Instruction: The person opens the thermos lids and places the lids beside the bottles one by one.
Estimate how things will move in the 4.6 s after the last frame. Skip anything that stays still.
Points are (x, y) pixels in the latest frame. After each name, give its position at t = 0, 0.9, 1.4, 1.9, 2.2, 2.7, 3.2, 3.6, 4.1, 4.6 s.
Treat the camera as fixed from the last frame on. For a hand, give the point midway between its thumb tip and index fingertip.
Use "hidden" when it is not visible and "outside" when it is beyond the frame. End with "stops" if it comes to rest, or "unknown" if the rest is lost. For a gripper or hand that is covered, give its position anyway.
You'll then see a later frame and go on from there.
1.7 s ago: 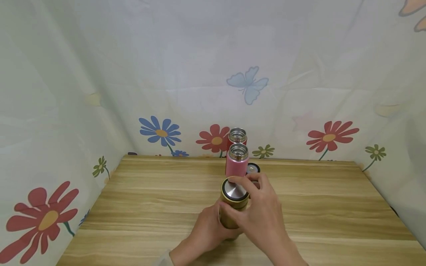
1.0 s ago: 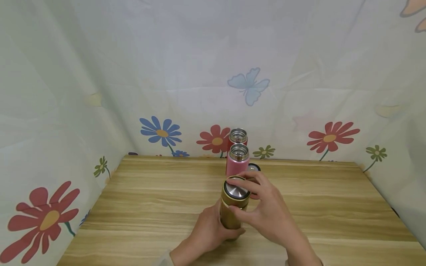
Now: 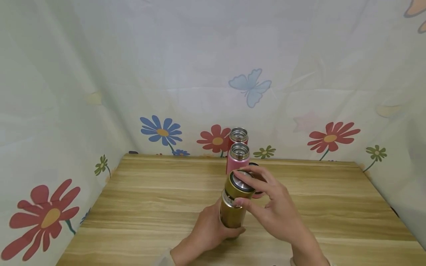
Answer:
gold thermos bottle: (232, 211) (234, 210) (234, 209) (234, 209) (233, 210) (233, 211) (233, 211) (233, 211) (231, 211) (221, 206)
gold thermos lid: (240, 185) (257, 196) (263, 202) (261, 211) (261, 216) (259, 220) (256, 225) (255, 226) (254, 226) (249, 224)
left hand: (235, 211) (235, 211) (235, 211) (235, 210) (233, 211) (231, 215) (231, 216) (231, 217) (230, 216) (220, 211)
right hand: (231, 185) (247, 189) (255, 197) (254, 206) (251, 211) (250, 219) (247, 224) (247, 226) (246, 226) (240, 224)

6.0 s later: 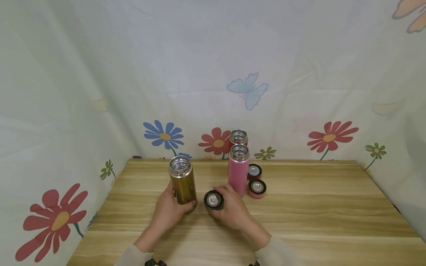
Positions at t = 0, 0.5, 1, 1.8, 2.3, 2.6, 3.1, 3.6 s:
gold thermos bottle: (184, 183) (179, 177) (180, 168) (181, 156) (183, 154) (185, 154) stops
gold thermos lid: (214, 200) (207, 192) (204, 183) (206, 173) stops
left hand: (185, 190) (181, 184) (180, 176) (182, 164) (184, 162) stops
right hand: (209, 197) (202, 188) (199, 179) (202, 169) stops

